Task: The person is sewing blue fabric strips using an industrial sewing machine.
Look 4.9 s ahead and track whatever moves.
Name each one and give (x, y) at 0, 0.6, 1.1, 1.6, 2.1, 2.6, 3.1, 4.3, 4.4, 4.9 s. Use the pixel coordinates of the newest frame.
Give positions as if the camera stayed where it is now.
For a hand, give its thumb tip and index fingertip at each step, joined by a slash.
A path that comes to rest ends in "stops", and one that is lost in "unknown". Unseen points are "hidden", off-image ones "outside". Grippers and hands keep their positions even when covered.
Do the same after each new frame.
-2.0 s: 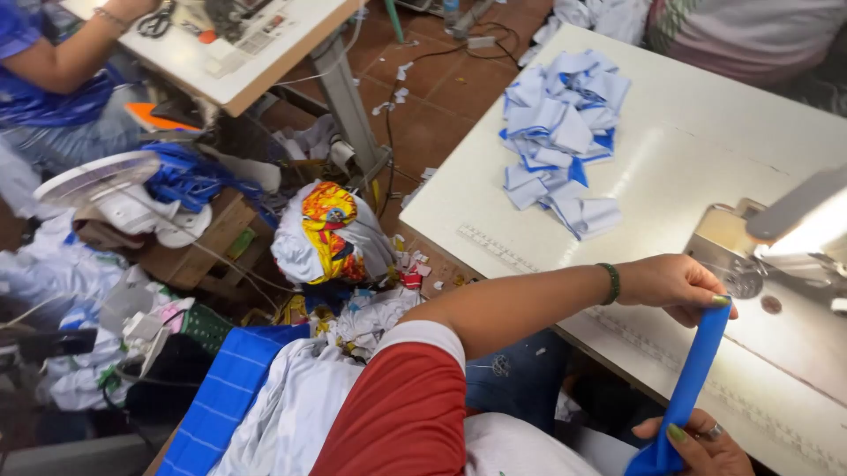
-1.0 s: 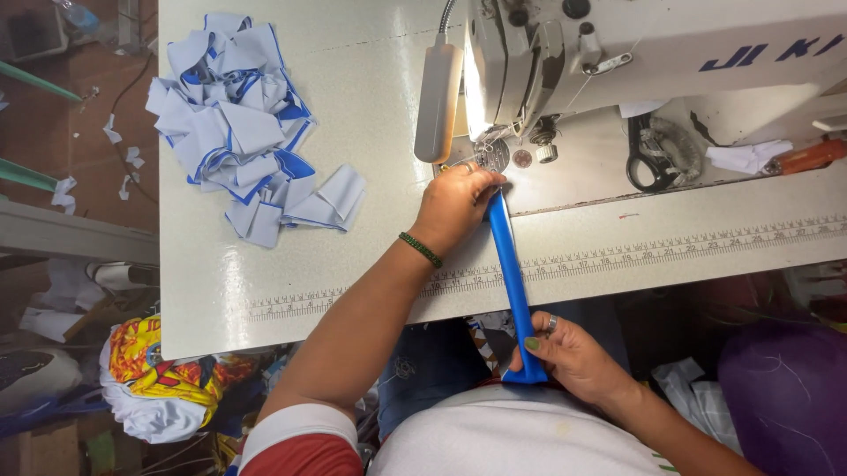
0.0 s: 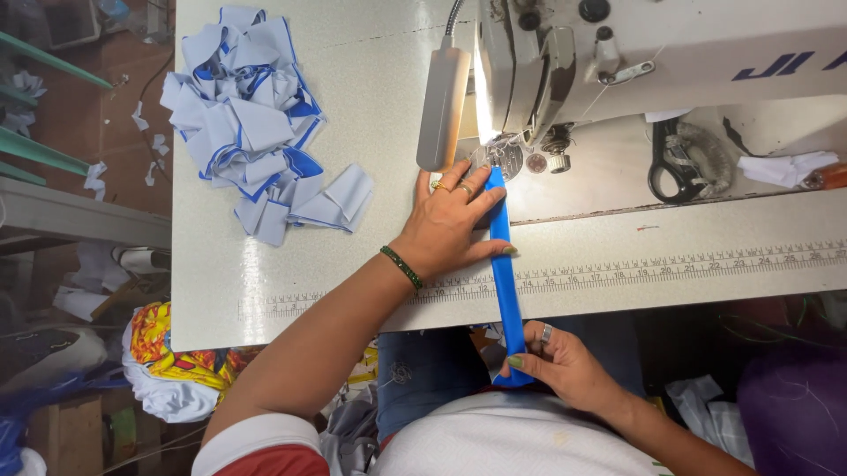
blue fabric strip: (506, 280) (504, 266) (502, 264) (503, 269) (500, 271) (495, 268) (497, 263) (496, 235) stops
left hand: (512, 252)/(501, 196) (514, 247)/(487, 184) (513, 244)/(485, 180) (511, 234)/(493, 178) (514, 248)/(500, 178) (509, 240)/(499, 174) (512, 243)/(499, 173) stops
right hand: (511, 360)/(509, 364) (506, 350)/(507, 352) (502, 351)/(503, 351) (504, 353)/(500, 361) (497, 361)/(496, 355) (496, 361)/(489, 354) (493, 363)/(483, 354) (495, 355)/(490, 356) (493, 352)/(484, 354) (495, 353)/(491, 356)

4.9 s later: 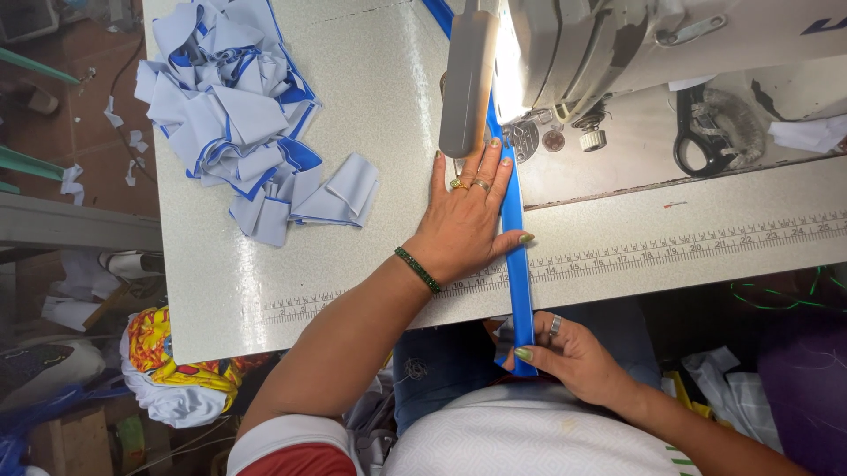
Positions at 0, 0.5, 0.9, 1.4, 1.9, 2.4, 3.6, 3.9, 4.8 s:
blue fabric strip: (513, 222) (513, 218) (514, 215) (512, 213) (512, 201) (515, 202) (516, 210) (516, 205) (500, 164)
left hand: (532, 236)/(510, 158) (535, 238)/(510, 159) (535, 239)/(510, 159) (535, 239)/(509, 159) (533, 236)/(511, 157) (534, 243)/(509, 163) (536, 258)/(510, 165) (534, 260)/(510, 164) (510, 209)/(510, 177)
right hand: (519, 351)/(515, 353) (525, 348)/(521, 349) (524, 352)/(524, 352) (521, 348)/(512, 348) (530, 326)/(514, 320) (532, 347)/(538, 337) (535, 286)/(540, 261) (530, 302)/(528, 297) (519, 244)/(518, 223)

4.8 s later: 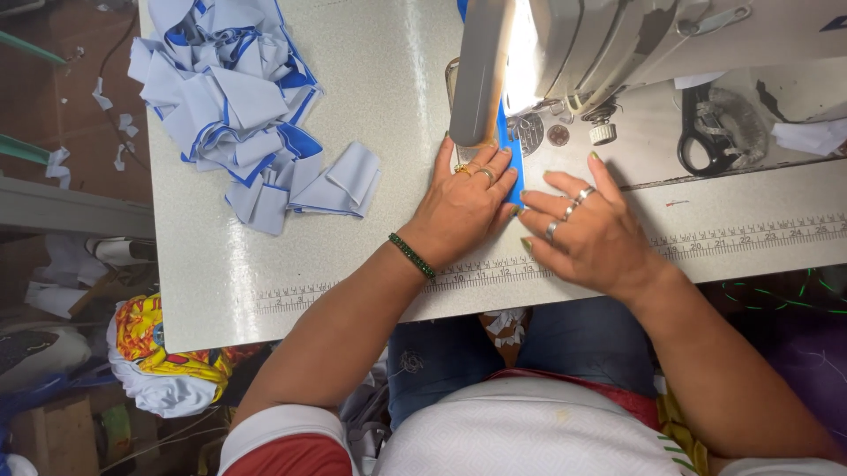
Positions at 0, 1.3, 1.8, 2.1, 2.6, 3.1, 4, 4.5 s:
blue fabric strip: (511, 156) (495, 92) stops
blue fabric strip: (341, 182) (489, 239) (474, 187) (482, 255) (370, 194) (575, 400) (544, 331) (537, 290)
left hand: (514, 204)/(515, 171) (452, 244)/(457, 220) (470, 202)/(472, 196) (464, 235)/(459, 223) (222, 163)/(211, 122) (554, 365)/(565, 341) (485, 246)/(500, 228) (530, 198)/(539, 192)
right hand: (523, 238)/(522, 217) (575, 142)/(576, 129) (572, 141)/(576, 135) (572, 140)/(577, 138) (572, 141)/(575, 133) (560, 154)/(559, 150) (566, 356)/(570, 357) (536, 346)/(541, 341)

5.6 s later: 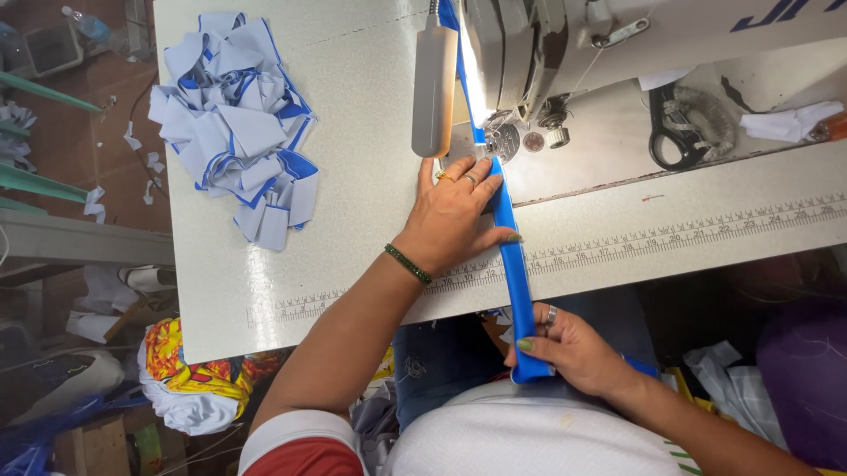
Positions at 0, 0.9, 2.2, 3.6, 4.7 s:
blue fabric strip: (513, 271) (500, 259) (501, 258) (502, 253) (499, 250)
left hand: (515, 239)/(499, 179) (508, 218)/(494, 155) (513, 224)/(495, 159) stops
right hand: (521, 342)/(519, 337) (495, 345)/(492, 345) (503, 341)/(500, 345) stops

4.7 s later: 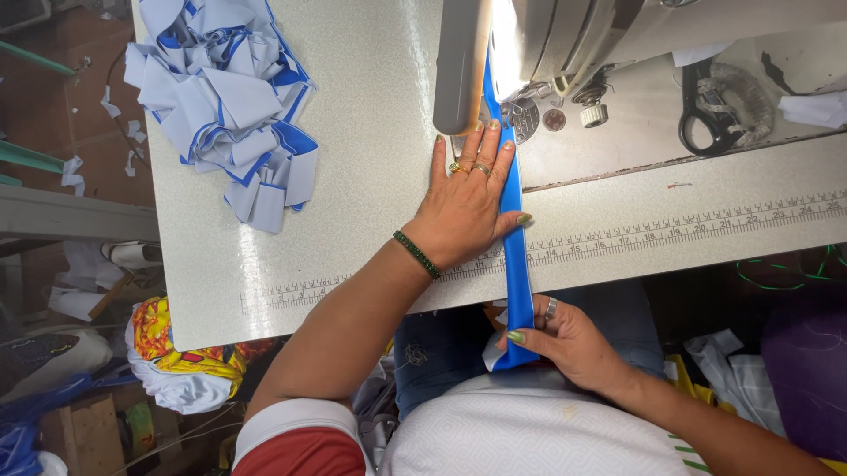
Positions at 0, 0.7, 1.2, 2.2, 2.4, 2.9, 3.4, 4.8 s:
blue fabric strip: (513, 238) (515, 218) (514, 211) (511, 195) (509, 187) (504, 159) (504, 156) (500, 134)
left hand: (530, 217)/(511, 140) (532, 220)/(512, 141) (532, 221)/(512, 140) (531, 218)/(509, 146) (529, 213)/(507, 145) (500, 196)/(505, 149) (500, 191)/(503, 147) (487, 157)/(495, 153)
right hand: (512, 334)/(513, 335) (514, 332)/(513, 334) (514, 333)/(510, 333) (526, 290)/(523, 273) (538, 275)/(519, 262) (534, 197)/(515, 194) (541, 211)/(522, 208) (531, 158)/(513, 153)

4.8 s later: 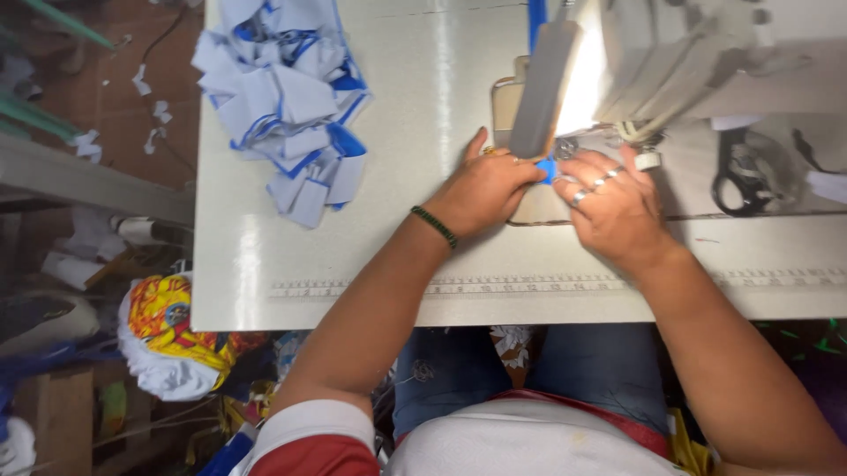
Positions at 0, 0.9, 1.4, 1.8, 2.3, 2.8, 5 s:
blue fabric strip: (545, 165) outside stops
blue fabric strip: hidden outside outside outside (476, 243) (474, 275) (542, 318)
left hand: (527, 185)/(535, 183) (324, 22)/outside outside outside (465, 314)/(473, 308) (415, 314)/(432, 263) (526, 250)/(533, 246)
right hand: (570, 192)/(554, 185) (581, 187)/(572, 170) (573, 186)/(570, 170) (570, 181)/(570, 170) (571, 198)/(566, 192) (516, 281)/(500, 268) unknown

